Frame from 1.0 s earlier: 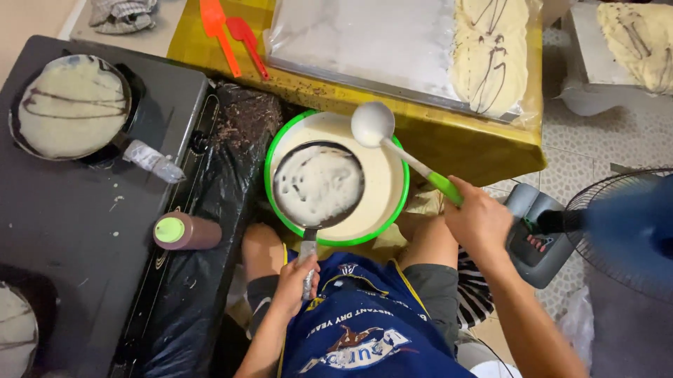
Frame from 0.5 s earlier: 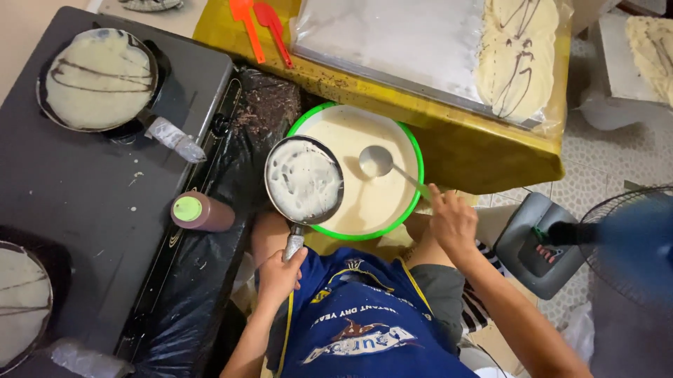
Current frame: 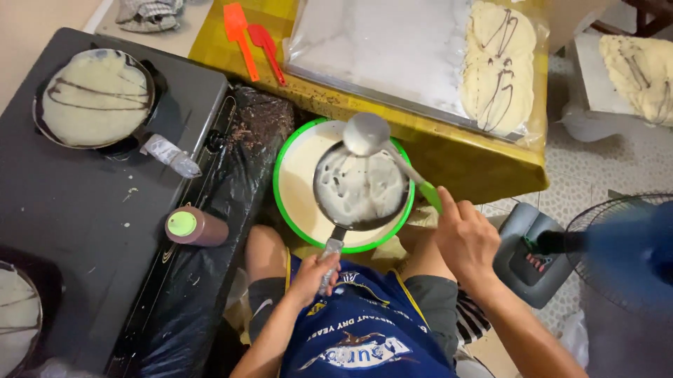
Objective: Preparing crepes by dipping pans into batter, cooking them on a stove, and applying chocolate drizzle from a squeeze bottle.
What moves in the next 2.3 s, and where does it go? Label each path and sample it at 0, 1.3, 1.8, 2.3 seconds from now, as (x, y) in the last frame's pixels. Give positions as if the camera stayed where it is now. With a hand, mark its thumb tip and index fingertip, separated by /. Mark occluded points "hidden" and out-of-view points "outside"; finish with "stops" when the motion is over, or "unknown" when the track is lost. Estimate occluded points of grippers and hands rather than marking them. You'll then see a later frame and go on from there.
small black frying pan with wrapped handle: (361, 187) (371, 179) (373, 182) (368, 177)
ladle with green handle: (397, 163) (399, 173) (426, 162) (426, 169)
left hand: (337, 255)/(337, 269) (328, 251)/(318, 262) (323, 248)/(317, 262) (321, 245)/(315, 259)
right hand: (448, 217)/(440, 191) (466, 211)/(460, 199) (489, 209)/(483, 195) (493, 219)/(485, 199)

